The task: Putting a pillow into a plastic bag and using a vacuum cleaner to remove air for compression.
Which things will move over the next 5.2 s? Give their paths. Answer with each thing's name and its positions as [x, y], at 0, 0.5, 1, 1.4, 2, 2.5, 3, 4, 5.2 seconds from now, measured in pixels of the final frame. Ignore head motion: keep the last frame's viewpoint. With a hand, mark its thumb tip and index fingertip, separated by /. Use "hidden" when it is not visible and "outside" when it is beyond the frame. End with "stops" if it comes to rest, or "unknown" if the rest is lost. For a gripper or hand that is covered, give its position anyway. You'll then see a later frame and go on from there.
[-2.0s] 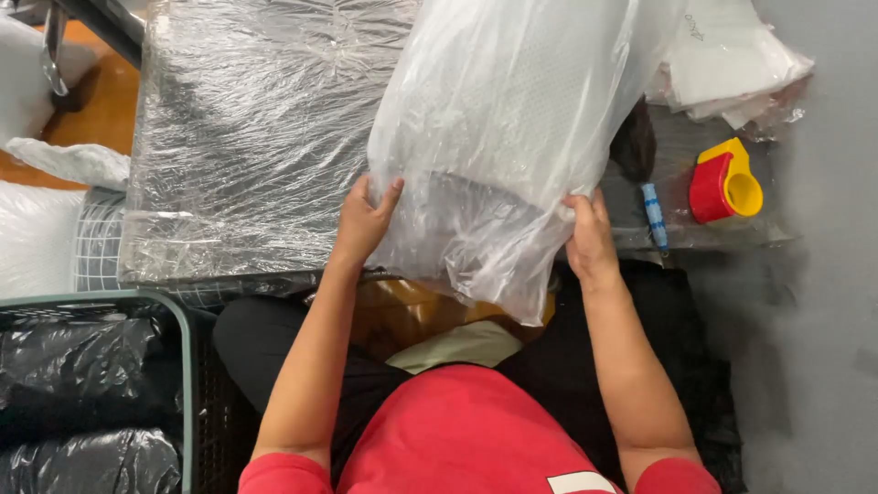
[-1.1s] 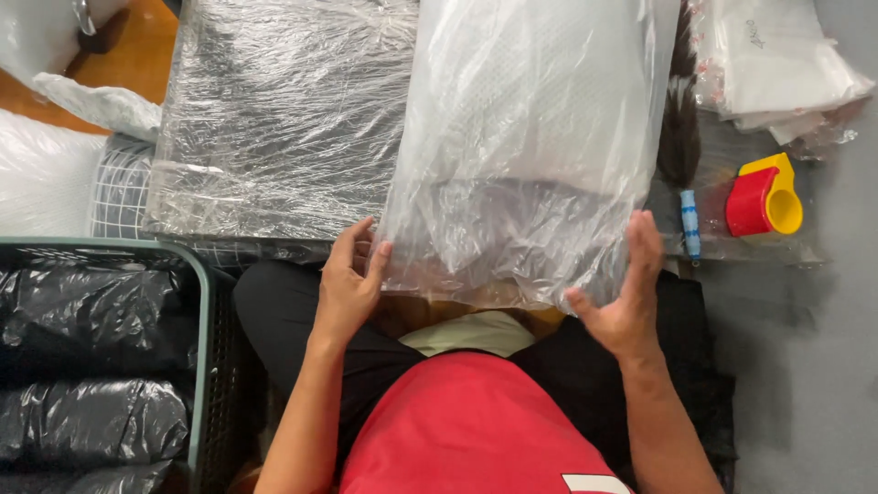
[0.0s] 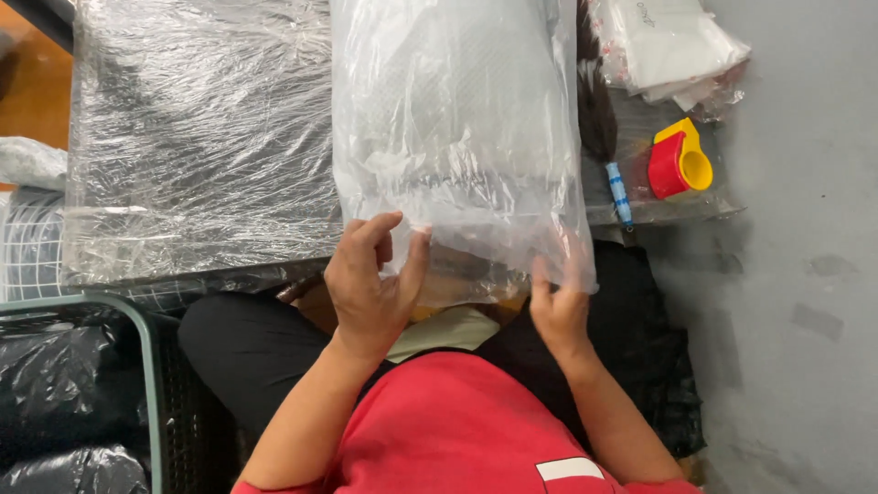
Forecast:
white pillow in a clear plastic bag: [460, 130] [458, 132] [449, 131] [438, 117] [403, 98] [403, 103] [398, 122] [417, 120] [462, 120]
left hand: [425, 225]/[400, 206] [507, 289]/[495, 281] [432, 247]/[417, 226] [401, 219]/[382, 200] [382, 243]/[361, 235] [488, 255]/[470, 241] [486, 230]/[478, 239] [501, 246]/[479, 235] [575, 206]/[555, 196]
right hand: [535, 260]/[560, 234] [561, 216]/[558, 216] [546, 212]/[565, 203] [534, 154]/[561, 142] [491, 159]/[512, 144] [486, 219]/[520, 196] [520, 214]/[523, 195] [628, 245]/[616, 250] [504, 335]/[497, 305]

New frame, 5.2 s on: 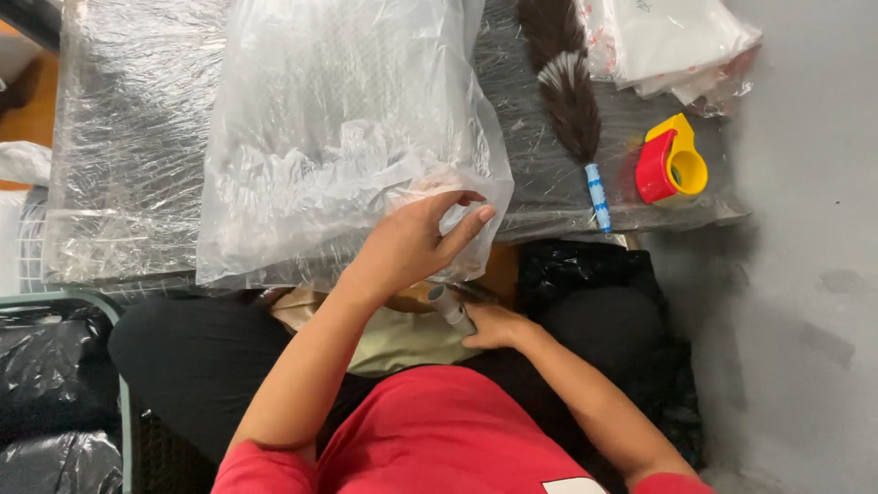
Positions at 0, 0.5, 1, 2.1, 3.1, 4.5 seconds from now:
white pillow in a clear plastic bag: [354, 123] [335, 135] [344, 128] [343, 120] [331, 124] [332, 125]
vacuum hose with grey nozzle: [451, 310] [475, 289] [477, 271] [462, 269] [456, 286] [453, 288]
left hand: [482, 218]/[474, 204] [470, 245]/[469, 234] [450, 249]/[437, 249] [438, 248]/[435, 255] [431, 229]/[432, 237] [427, 226]/[432, 232]
right hand: [463, 344]/[462, 311] [468, 305]/[483, 255] [470, 276]/[480, 240] [463, 257]/[479, 217] [452, 263]/[473, 224] [450, 252]/[464, 220]

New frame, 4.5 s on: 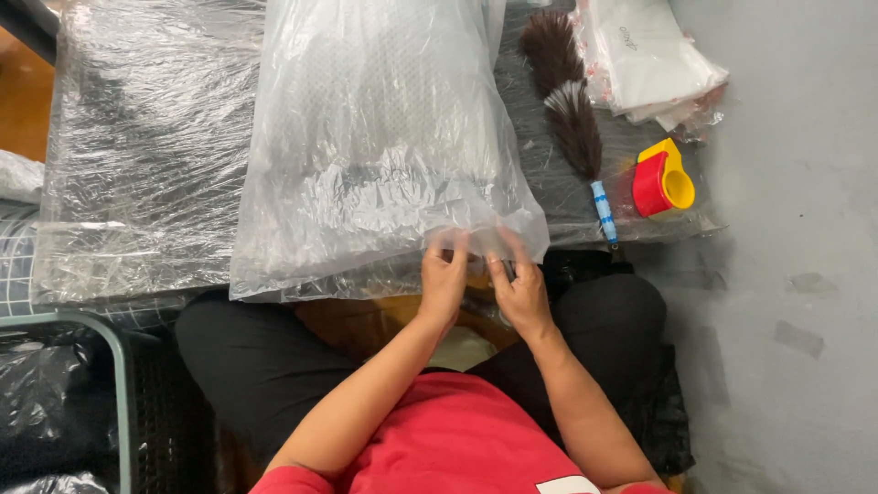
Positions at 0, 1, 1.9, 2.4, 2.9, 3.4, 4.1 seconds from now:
left hand: [468, 233]/[469, 239] [474, 237]/[473, 243] [475, 232]/[469, 241] [477, 235]/[474, 247] [480, 234]/[472, 244] [472, 249]/[475, 258] [501, 289]/[494, 259]
right hand: [491, 256]/[501, 227] [493, 252]/[509, 225] [489, 238]/[508, 227] [490, 240]/[512, 223] [484, 257]/[499, 220] [490, 237]/[506, 221] [485, 226]/[500, 217]

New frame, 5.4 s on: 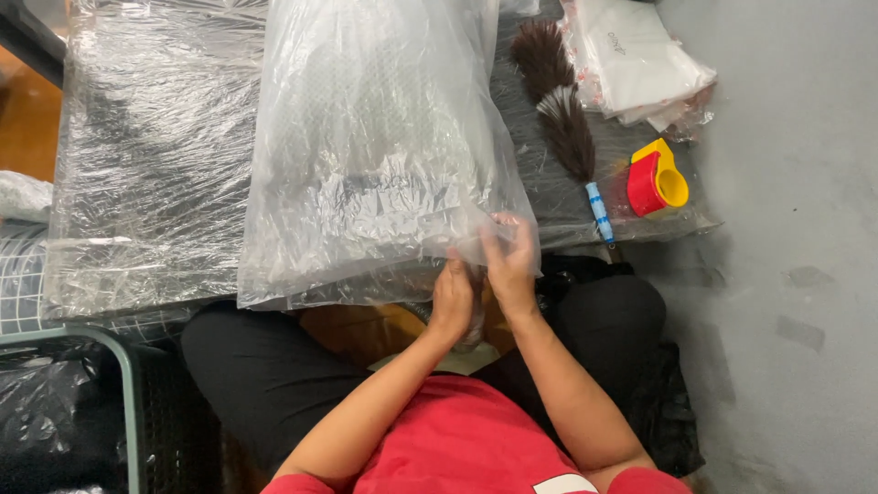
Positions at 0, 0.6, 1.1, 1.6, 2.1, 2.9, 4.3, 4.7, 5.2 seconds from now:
vacuum hose with grey nozzle: [475, 313] [472, 318] [472, 317] [471, 320] [471, 318] [483, 311] [484, 296] stops
left hand: [452, 262]/[469, 259] [462, 249]/[478, 276] [458, 245]/[478, 275] [470, 263]/[468, 256] [461, 252]/[473, 266] [466, 284]/[449, 221] [383, 232]/[360, 238] [377, 239]/[368, 236] [411, 248]/[397, 244]
right hand: [480, 228]/[494, 219] [477, 316]/[475, 288] [525, 167]/[498, 189] [484, 246]/[479, 215] [451, 217]/[455, 225] [458, 222]/[463, 216] [453, 238]/[459, 220] stops

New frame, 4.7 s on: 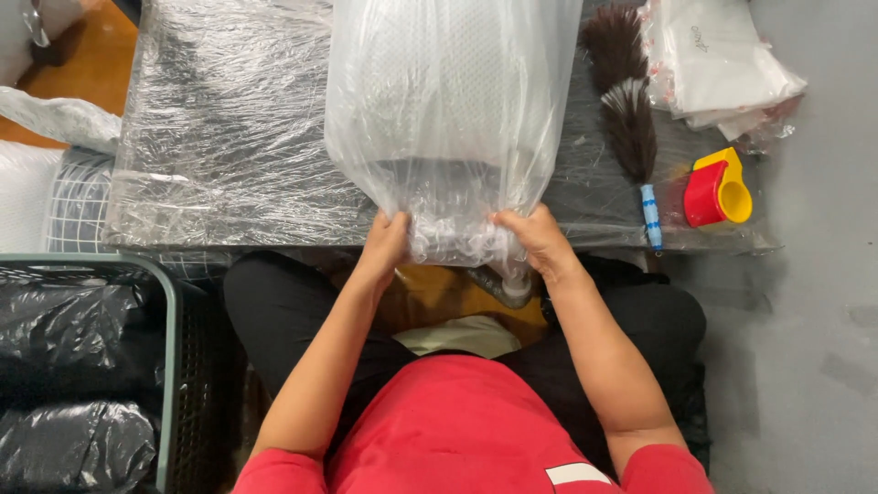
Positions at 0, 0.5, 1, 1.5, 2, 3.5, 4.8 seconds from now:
white pillow in a clear plastic bag: [450, 107] [450, 107] [449, 103] [446, 100] [441, 102] [446, 94] [441, 76]
vacuum hose with grey nozzle: [516, 283] [514, 281] [501, 284] [495, 284] [495, 287] [484, 287] [481, 310]
left hand: [415, 213]/[405, 209] [449, 226]/[433, 221] [477, 215]/[454, 200] [473, 237]/[460, 211] [469, 241]/[456, 213] [456, 261]/[443, 237] [468, 263]/[441, 234]
right hand: [489, 220]/[498, 204] [485, 219]/[495, 201] [459, 218]/[470, 199] [473, 214]/[479, 203] [478, 203]/[480, 197] [430, 208]/[458, 189] [440, 222]/[452, 218]

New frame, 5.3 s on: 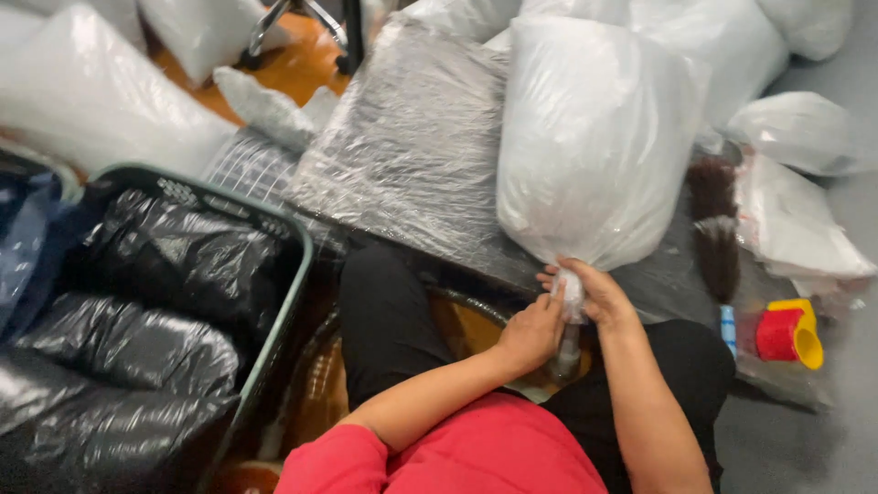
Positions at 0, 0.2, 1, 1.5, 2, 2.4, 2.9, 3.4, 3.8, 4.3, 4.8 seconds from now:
white pillow in a clear plastic bag: [597, 144] [572, 135] [548, 228] [538, 231] [523, 223] [503, 196] [556, 167] [588, 180] [591, 169] [575, 159] [570, 154]
vacuum hose with grey nozzle: [567, 350] [557, 341] [565, 341] [564, 336] [549, 343] [515, 353] [536, 357] [544, 351] [549, 342] hidden hidden
left hand: [567, 319]/[558, 301] [533, 342]/[533, 303] outside outside outside outside [365, 252]/[338, 249] [653, 152]/[623, 107] [624, 160]/[606, 123] [639, 175]/[630, 160] [646, 142]/[656, 127]
right hand: [561, 259]/[551, 269] [552, 255]/[558, 268] [561, 256]/[565, 262] [556, 251]/[561, 258] [543, 257]/[549, 264] [517, 278]/[516, 277] [517, 296]/[524, 300] [543, 308]/[536, 299] [542, 303]/[536, 300] [538, 298]/[533, 294] [541, 296]/[539, 287]

